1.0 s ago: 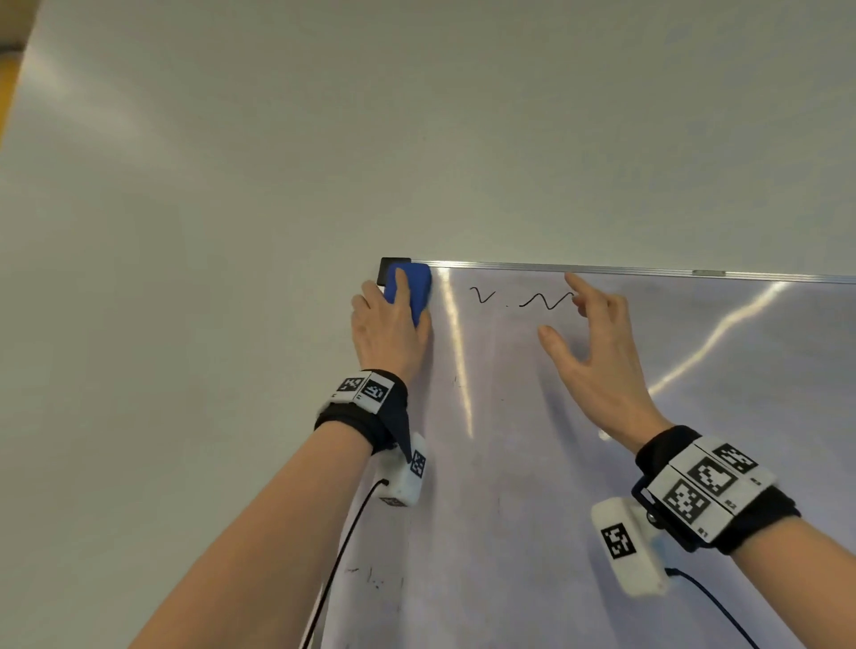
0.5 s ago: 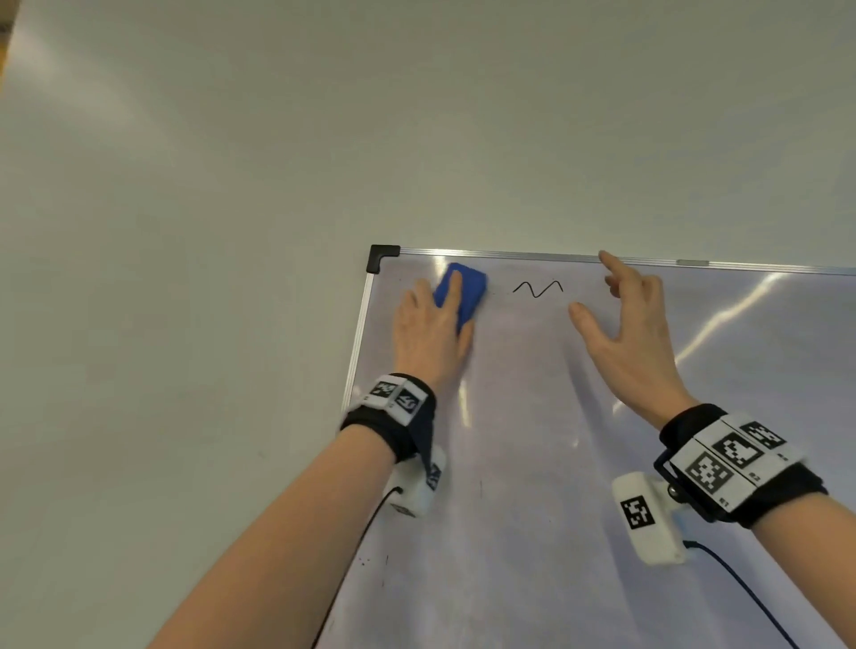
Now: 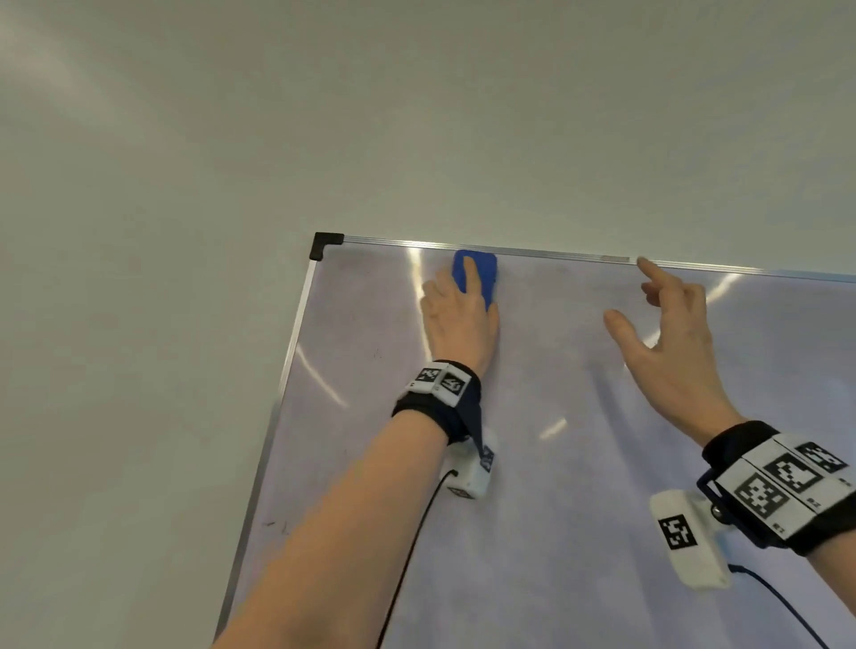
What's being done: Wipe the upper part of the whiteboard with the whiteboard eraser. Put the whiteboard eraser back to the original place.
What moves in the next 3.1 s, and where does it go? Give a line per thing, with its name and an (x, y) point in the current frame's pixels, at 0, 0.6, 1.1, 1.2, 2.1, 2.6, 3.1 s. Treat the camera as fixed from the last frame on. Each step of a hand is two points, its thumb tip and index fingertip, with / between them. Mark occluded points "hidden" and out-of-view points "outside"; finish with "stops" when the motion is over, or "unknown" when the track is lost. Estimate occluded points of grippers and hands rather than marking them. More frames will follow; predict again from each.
blue whiteboard eraser: (475, 277) (420, 280) (555, 340) (556, 365) outside outside hidden
left hand: (488, 301)/(459, 259) (438, 299)/(405, 264) (549, 392)/(541, 337) (540, 413)/(542, 357) outside/(624, 570) outside outside
right hand: (613, 311)/(641, 257) (675, 326)/(707, 267) (654, 342)/(682, 289) (653, 347)/(671, 295) outside/(649, 642) outside unknown

